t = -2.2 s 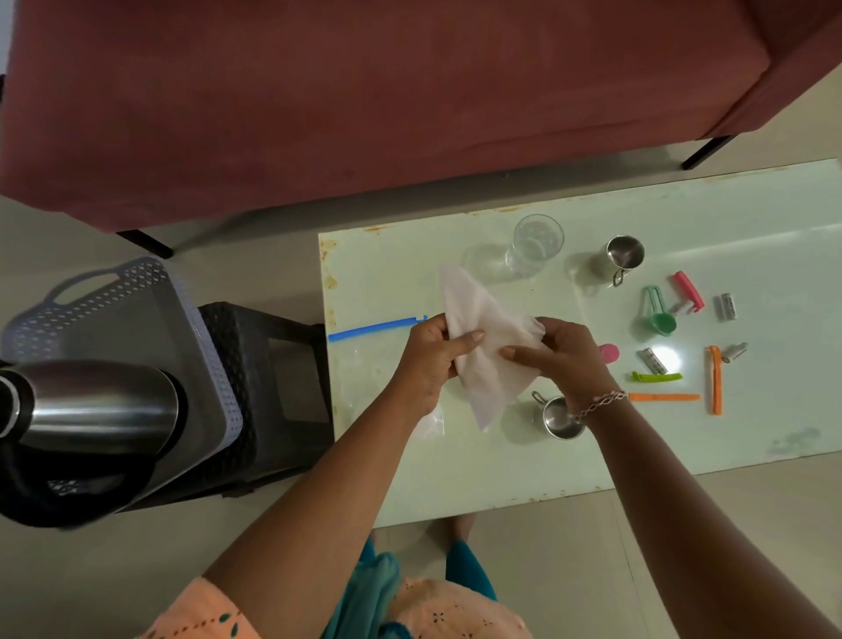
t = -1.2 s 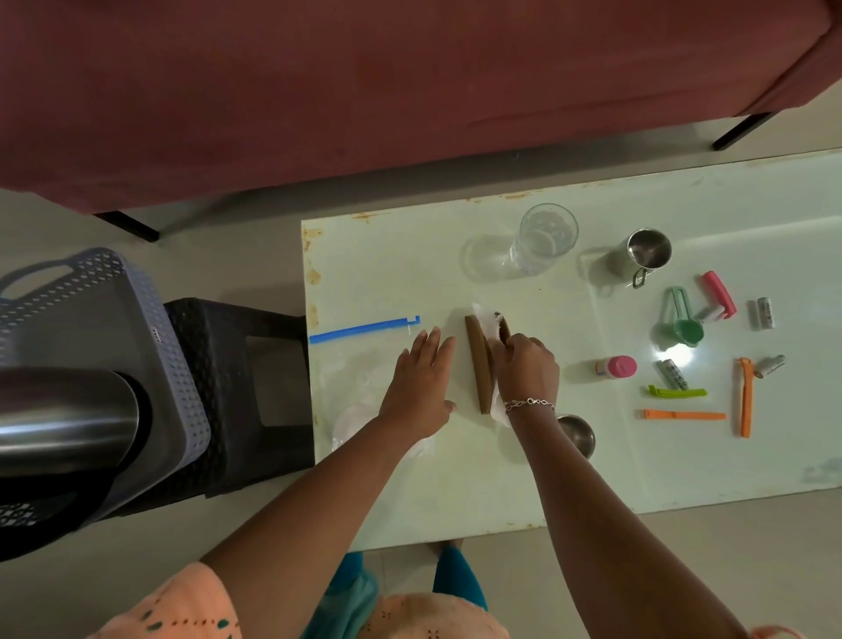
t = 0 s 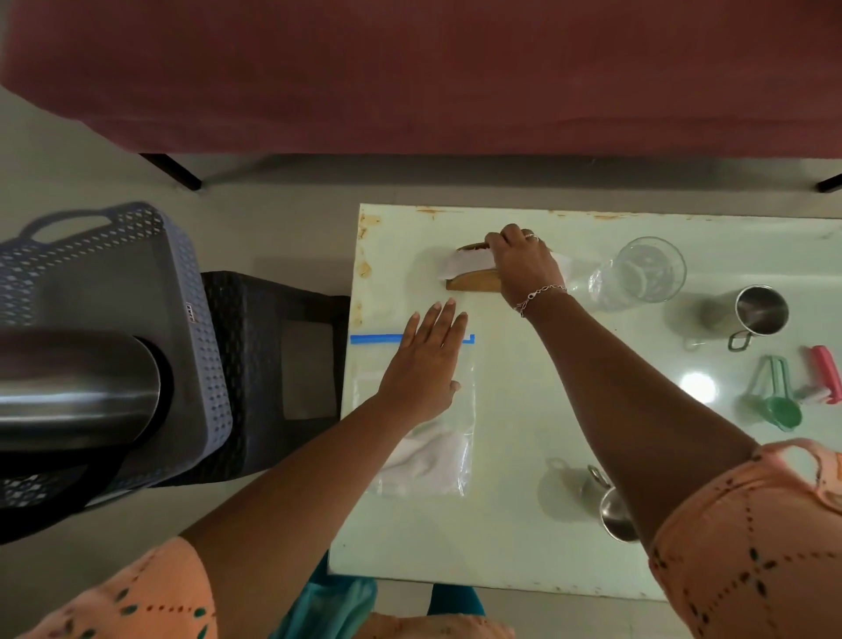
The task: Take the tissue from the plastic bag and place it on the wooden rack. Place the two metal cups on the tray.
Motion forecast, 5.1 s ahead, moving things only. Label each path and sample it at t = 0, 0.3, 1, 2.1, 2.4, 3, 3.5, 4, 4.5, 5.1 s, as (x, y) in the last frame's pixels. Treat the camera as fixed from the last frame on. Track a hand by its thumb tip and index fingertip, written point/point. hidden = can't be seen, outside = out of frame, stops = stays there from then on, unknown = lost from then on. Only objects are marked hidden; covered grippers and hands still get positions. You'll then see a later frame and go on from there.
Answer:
white tissue: (474, 262) (517, 259) stops
wooden napkin rack: (479, 279) (500, 279) stops
small steel cup: (617, 511) (617, 511) (617, 511) (617, 511) (617, 511) (624, 509) (669, 499) (525, 474) (165, 485) outside
small steel cup: (756, 312) (756, 312) (756, 312) (756, 312) (756, 312) (761, 311) (792, 315) (821, 400) (429, 375) (39, 284)
left hand: (463, 367)/(462, 301) (468, 368)/(462, 300) (557, 459)/(521, 370) (567, 512)/(559, 447) (576, 493)/(599, 459) (594, 469)/(590, 465) (620, 502)/(631, 524) (489, 498)/(507, 534) (203, 521)/(207, 563) outside
right hand: (506, 261)/(495, 236) (507, 271)/(498, 225) (610, 426)/(662, 361) (749, 502)/(809, 450) (773, 434)/(794, 403) (727, 352)/(728, 343) (764, 353)/(749, 349) (748, 446)/(763, 451) (410, 447)/(400, 443) (70, 361)/(33, 363)

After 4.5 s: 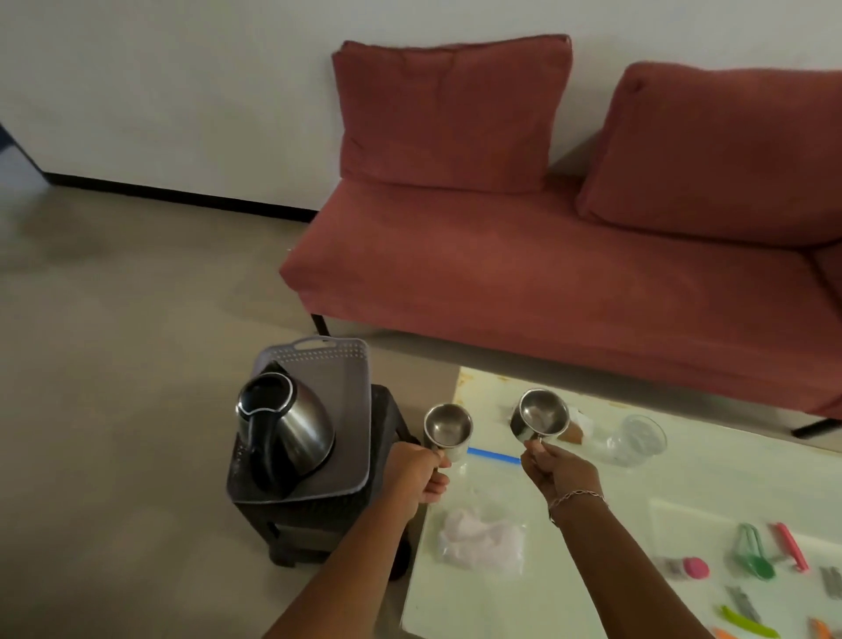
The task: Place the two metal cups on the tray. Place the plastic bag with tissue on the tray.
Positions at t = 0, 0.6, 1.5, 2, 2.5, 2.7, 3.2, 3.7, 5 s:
small steel cup: (447, 428) (319, 330) (274, 358) (280, 365) stops
small steel cup: (541, 415) (408, 356) (317, 355) (320, 362) stops
clear zip bag with tissues: (484, 514) (484, 514) (484, 514) (484, 514) (484, 514) (484, 514) (484, 514) (484, 514) (523, 389)
left hand: (442, 458)/(449, 468) (324, 359)/(331, 366) (276, 381)/(274, 380) (281, 386)/(281, 385) (275, 384)/(280, 386) (252, 360)/(259, 360) (393, 369)/(377, 345) (477, 473)/(468, 436) (501, 361)/(491, 326)
right hand: (529, 447)/(526, 442) (403, 386)/(399, 382) (310, 376)/(316, 377) (313, 384)/(319, 385) (322, 380)/(319, 379) (336, 366)/(332, 367) (433, 402)/(456, 391) (555, 487)/(576, 481) (568, 417)/(563, 416)

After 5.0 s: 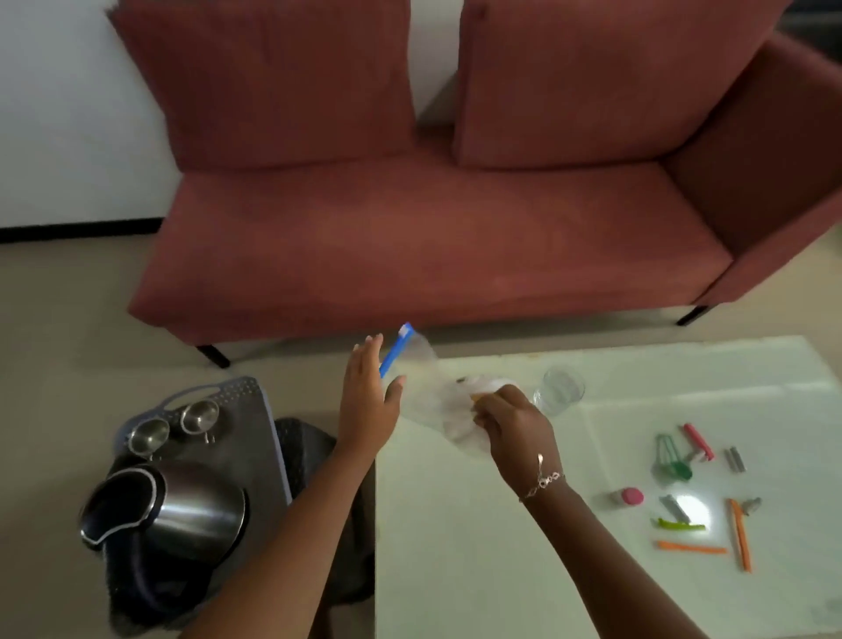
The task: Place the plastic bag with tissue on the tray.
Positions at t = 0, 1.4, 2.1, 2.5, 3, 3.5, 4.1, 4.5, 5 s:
clear zip bag with tissues: (434, 393) (491, 347) (571, 290) (540, 267) (374, 278) (163, 350) (113, 431) (133, 451) (125, 446)
left hand: (399, 375)/(379, 337) (550, 222)/(528, 222) (449, 235)/(429, 238) (436, 239)/(438, 241) (281, 267)/(289, 265) (76, 359)/(81, 349) (63, 455)/(59, 448) (85, 480)/(95, 470) (92, 471)/(89, 475)
right hand: (484, 419)/(478, 420) (529, 212)/(538, 230) (706, 147)/(707, 156) (701, 100)/(695, 118) (436, 279)/(440, 280) (228, 351)/(232, 350) (177, 424)/(176, 428) (186, 450)/(192, 450) (181, 444)/(187, 445)

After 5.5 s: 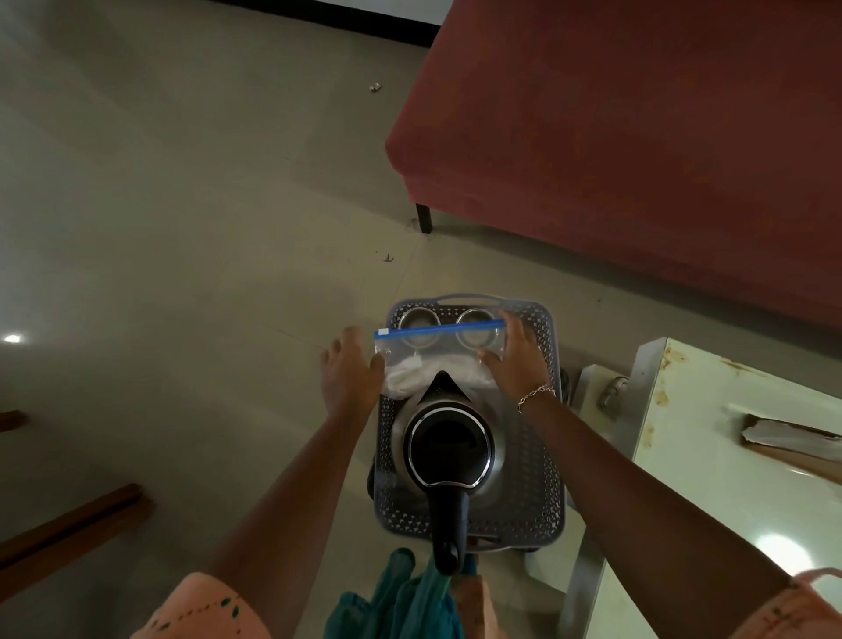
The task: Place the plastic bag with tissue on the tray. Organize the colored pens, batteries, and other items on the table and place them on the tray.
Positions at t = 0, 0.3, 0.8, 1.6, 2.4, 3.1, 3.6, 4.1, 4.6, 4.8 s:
orange bag clip: hidden hidden hidden outside outside outside outside (832, 579) (553, 482) (520, 485)
orange bag clip: hidden hidden hidden outside outside outside outside outside (624, 470) (548, 480)
left hand: (383, 352)/(372, 335) (426, 364)/(428, 363) (436, 339)/(433, 334) outside/(817, 495) outside outside outside (814, 596)/(802, 591) (540, 525)/(537, 528) (513, 523)/(506, 522)
right hand: (479, 349)/(495, 311) (451, 359)/(447, 352) (476, 354)/(476, 328) outside outside outside outside outside (656, 460)/(654, 467) (572, 446)/(577, 457)

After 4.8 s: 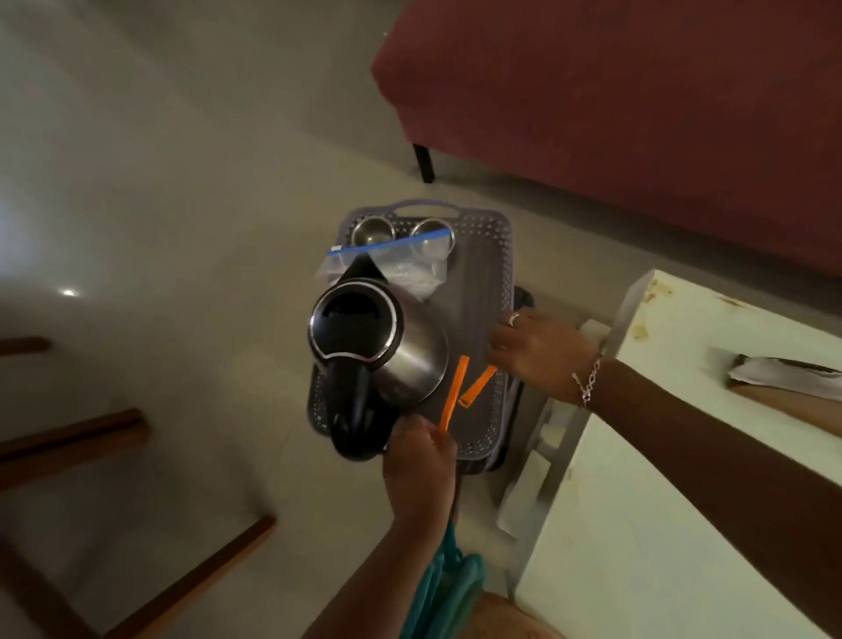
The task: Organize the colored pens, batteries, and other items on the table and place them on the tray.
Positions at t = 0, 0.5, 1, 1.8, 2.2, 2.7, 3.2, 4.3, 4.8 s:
orange bag clip: (454, 394) (460, 393) (466, 399) (480, 365) (474, 383) stops
orange bag clip: (479, 386) (476, 402) (478, 407) (483, 383) stops
left hand: (439, 429)/(433, 429) (463, 399)/(455, 418) (469, 394)/(455, 404) (490, 380)/(479, 385) (656, 453)/(635, 391) outside outside outside outside
right hand: (511, 353)/(514, 364) (478, 374)/(475, 371) (474, 369)/(475, 369) (541, 350)/(538, 318) (673, 437)/(696, 387) outside outside outside outside

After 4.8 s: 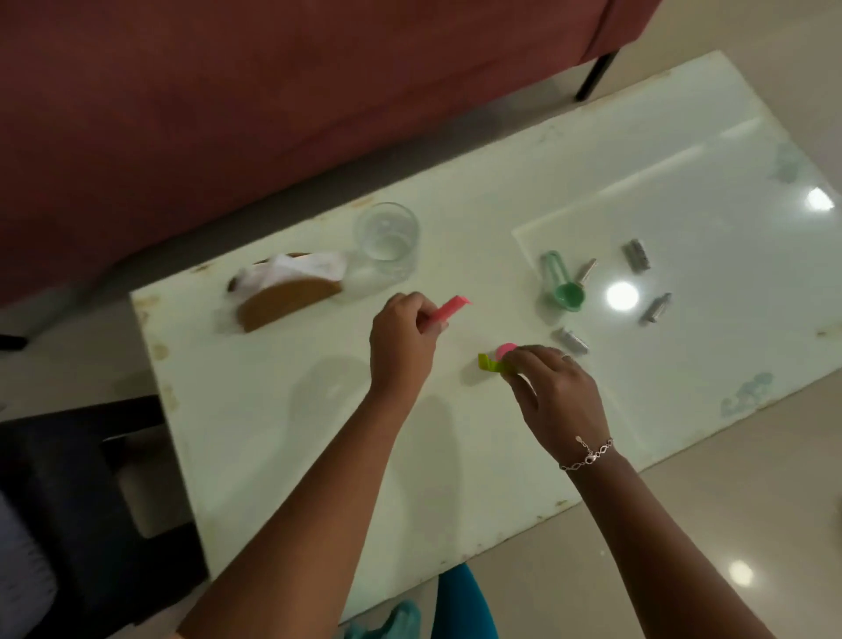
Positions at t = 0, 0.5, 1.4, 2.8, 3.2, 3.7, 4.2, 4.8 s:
orange bag clip: (5, 557) (5, 557) (5, 557) (5, 557) (5, 557) (5, 557) outside outside
lime green bag clip: (491, 362) (234, 427) outside outside stops
pink bag clip: (447, 310) (111, 434) outside outside outside outside outside outside
left hand: (438, 323)/(429, 323) (124, 447)/(117, 446) outside outside outside (28, 559)/(14, 543) (29, 557)/outside (1, 545)/outside
right hand: (500, 368)/(499, 367) (190, 447)/(204, 438) outside outside outside outside outside outside

